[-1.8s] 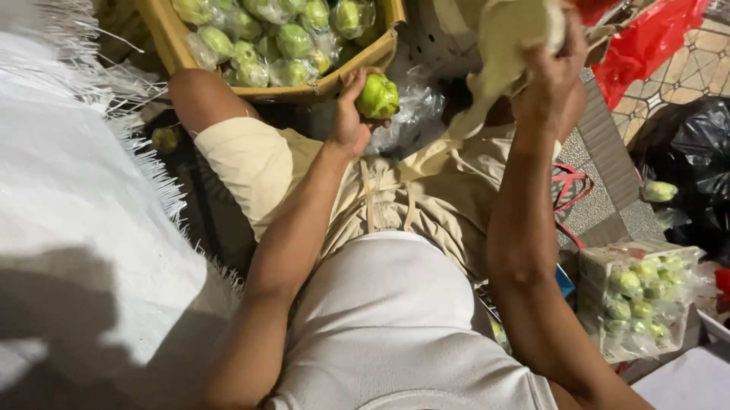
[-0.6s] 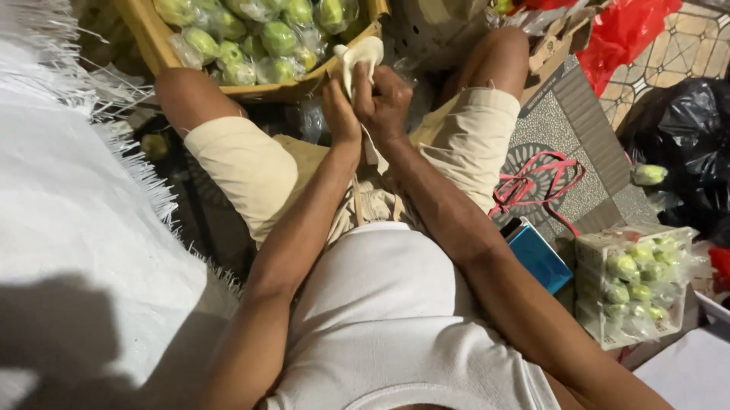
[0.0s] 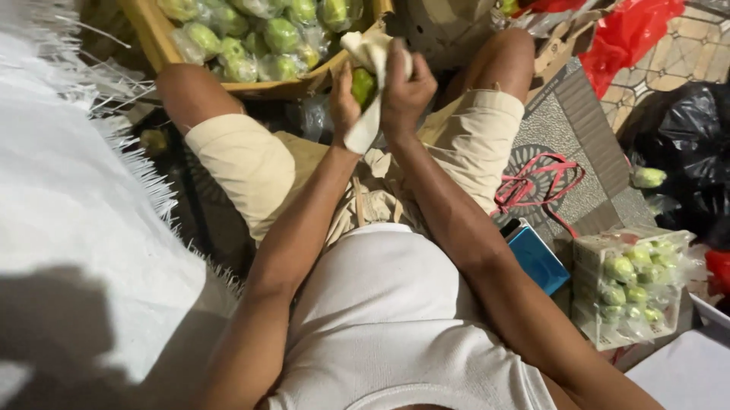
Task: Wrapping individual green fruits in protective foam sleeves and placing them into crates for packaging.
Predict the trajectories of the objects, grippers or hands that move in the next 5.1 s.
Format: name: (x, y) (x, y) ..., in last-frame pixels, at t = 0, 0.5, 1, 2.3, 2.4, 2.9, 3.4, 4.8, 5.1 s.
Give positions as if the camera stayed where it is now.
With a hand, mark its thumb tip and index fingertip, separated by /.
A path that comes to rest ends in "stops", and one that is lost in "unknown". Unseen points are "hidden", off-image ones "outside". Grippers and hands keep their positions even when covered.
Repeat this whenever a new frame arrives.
green guava: (363, 87) (372, 86) hidden (368, 106) (361, 97) (365, 100) (368, 103) (389, 85) (395, 86)
cream wiping cloth: (374, 71) (445, 30) (347, 76) (374, 56) (388, 59) (366, 69) (378, 84) (411, 80) (421, 67)
left hand: (343, 69)/(357, 60) (350, 57)/(379, 54) (346, 68)/(371, 63) (357, 85)/(369, 79) (338, 66)/(363, 71) (363, 82)/(376, 72) (336, 53)/(350, 48) (398, 112)/(386, 59) (403, 115)/(385, 58)
right hand: (397, 51)/(394, 78) (394, 74)/(405, 42) (341, 112)/(365, 80) (389, 72)/(384, 60) (418, 58)/(395, 50) (386, 54)/(372, 65) (421, 72)/(383, 67) (422, 57)/(399, 77) (432, 52)/(417, 68)

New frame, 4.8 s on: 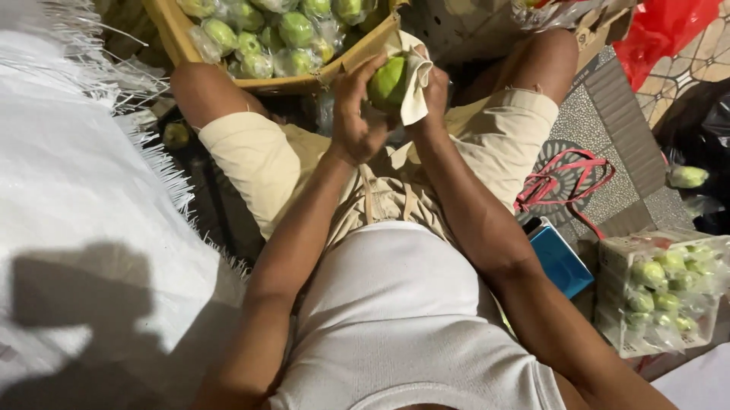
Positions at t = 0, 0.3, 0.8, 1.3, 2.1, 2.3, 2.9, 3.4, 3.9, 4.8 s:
green guava: (389, 83) (394, 84) (389, 88) (450, 56) outside outside hidden hidden hidden hidden
cream wiping cloth: (412, 77) (419, 63) (395, 87) (471, 60) (377, 84) (383, 85) (378, 80) (396, 95) outside outside
left hand: (398, 110)/(383, 57) (400, 113)/(381, 57) (417, 108)/(394, 67) (452, 83)/(450, 44) outside outside outside outside (243, 34)/(246, 27) (306, 49)/(280, 36)
right hand: (422, 53)/(400, 75) (431, 48)/(417, 65) (407, 73)/(398, 60) (519, 44)/(508, 14) (403, 72)/(400, 63) (413, 58)/(406, 37) (404, 60)/(401, 51) (407, 78)/(408, 89) (459, 7)/outside outside

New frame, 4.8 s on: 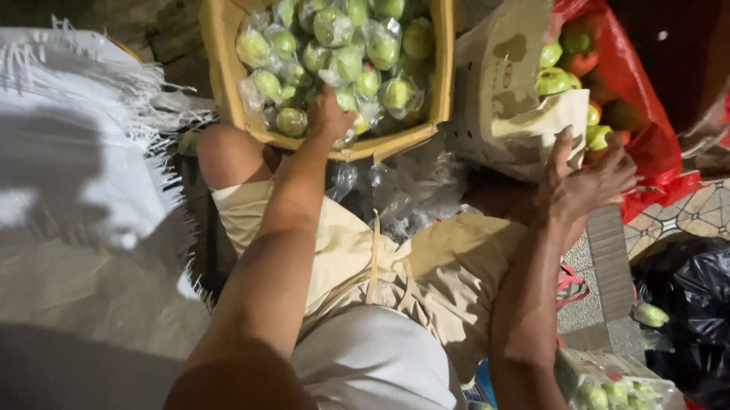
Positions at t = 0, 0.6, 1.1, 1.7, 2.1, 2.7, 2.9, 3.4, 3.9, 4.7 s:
green guava: (343, 99) (395, 168) (416, 231) (403, 236) (405, 236) (402, 245) (402, 233) (402, 215) (409, 221) (384, 183)
clear plastic fruit wrapper: (344, 100) (394, 183) (431, 263) (415, 260) (418, 254) (419, 257) (418, 247) (422, 242) (426, 238) (388, 220)
left hand: (351, 114)/(329, 94) (376, 164)/(396, 123) (410, 207)/(405, 179) (422, 223)/(423, 208) (411, 205)/(408, 208) (397, 263)/(414, 214) (405, 242)/(410, 208) (409, 199)/(402, 191) (414, 245)/(415, 197) (384, 158)/(376, 157)
right hand: (566, 132)/(605, 132) (422, 242)/(451, 206) (462, 228)/(442, 228) (418, 222)/(426, 221) (431, 219)/(421, 225) (398, 259)/(415, 231) (401, 250)/(415, 223) (405, 234)/(400, 212) (408, 237)/(422, 215) (378, 238)/(394, 250)

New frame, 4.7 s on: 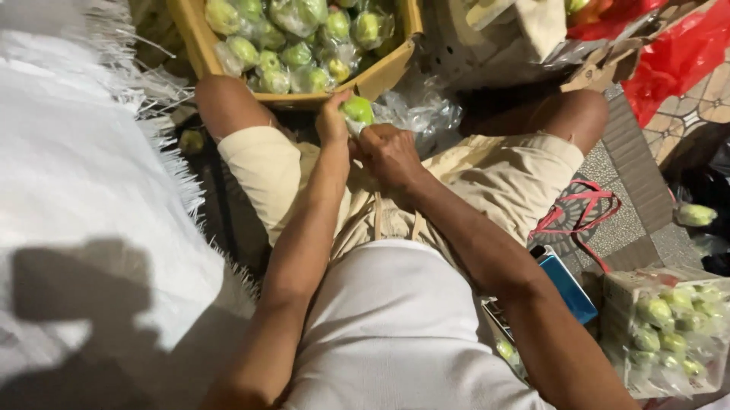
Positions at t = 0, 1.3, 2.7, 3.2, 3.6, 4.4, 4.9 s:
cream wiping cloth: (532, 25) (532, 25) (483, 117) (435, 103) (409, 112) (423, 92) (432, 120)
green guava: (357, 112) (380, 121) (417, 136) (394, 139) (376, 144) (370, 143) hidden
clear plastic fruit wrapper: (358, 125) (407, 127) hidden hidden hidden hidden hidden
left hand: (350, 86)/(347, 94) (371, 111)/(383, 88) (438, 156)/(433, 96) (381, 127)/(406, 99) (407, 112)/(389, 124) (403, 122)/(394, 129) (469, 201)/(476, 150)
right hand: (353, 146)/(371, 153) (421, 97)/(411, 107) (514, 54)/(513, 45) (482, 69)/(481, 63) (461, 121)/(445, 107) (442, 88)/(452, 79) (473, 129)/(467, 126)

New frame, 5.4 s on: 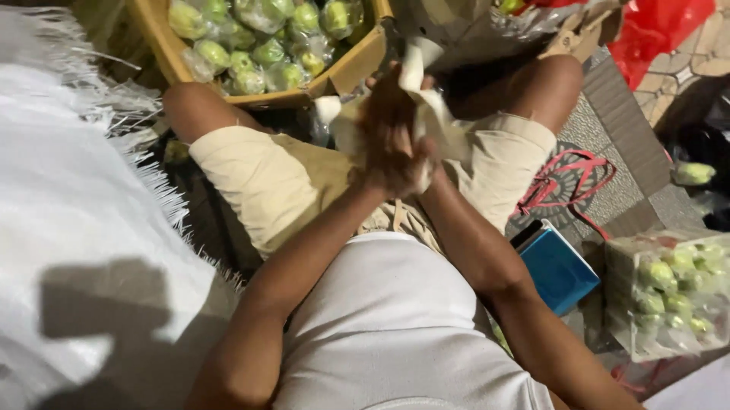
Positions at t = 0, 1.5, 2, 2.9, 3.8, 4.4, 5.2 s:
cream wiping cloth: (411, 108) (407, 129) (397, 113) (376, 106) (384, 109) (408, 95) (374, 91)
green guava: hidden (420, 108) (379, 120) hidden (364, 89) (377, 107) (380, 106)
left hand: (429, 143)/(424, 73) (341, 99)/(369, 66) (348, 101)/(363, 91) (353, 96)/(362, 94) (334, 92)/(348, 85) (343, 92)/(347, 71) (350, 92)/(363, 94)
right hand: (426, 101)/(433, 85) (393, 103)/(406, 50) (356, 107)/(358, 55) (394, 84)/(373, 86) (456, 75)/(416, 61) (400, 90)/(393, 76) (389, 91)/(380, 78)

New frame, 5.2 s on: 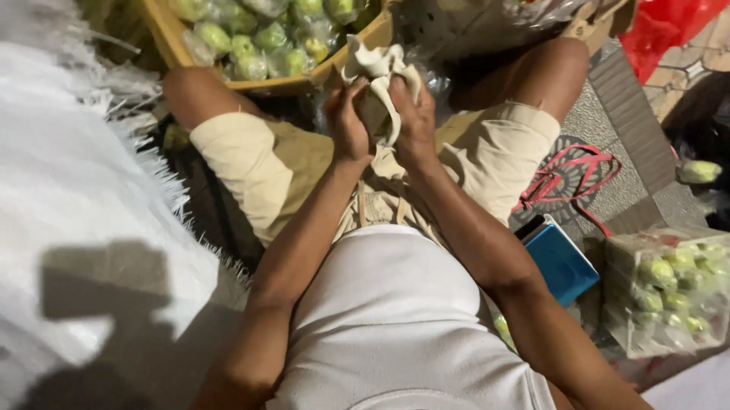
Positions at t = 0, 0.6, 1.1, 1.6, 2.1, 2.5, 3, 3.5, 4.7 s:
cream wiping cloth: (381, 85) (408, 60) (398, 70) (394, 81) (414, 65) (428, 68) (448, 77) (369, 95) (370, 70)
green guava: (386, 101) (388, 101) (388, 110) (375, 108) (387, 103) (400, 109) (372, 108) (351, 113) (361, 111)
left hand: (356, 86)/(369, 89) (351, 75)/(367, 72) (366, 91)/(369, 89) (334, 80)/(332, 68) (388, 111)/(387, 78) (381, 101)/(385, 76) (347, 89)/(376, 78) (341, 99)/(355, 84) (348, 91)/(360, 88)
right hand: (396, 86)/(387, 72) (405, 97)/(402, 71) (409, 88)/(398, 77) (414, 89)/(397, 88) (426, 77)/(422, 67) (451, 73)/(433, 70) (482, 67)/(451, 53) (378, 110)/(370, 98) (376, 112)/(374, 78)

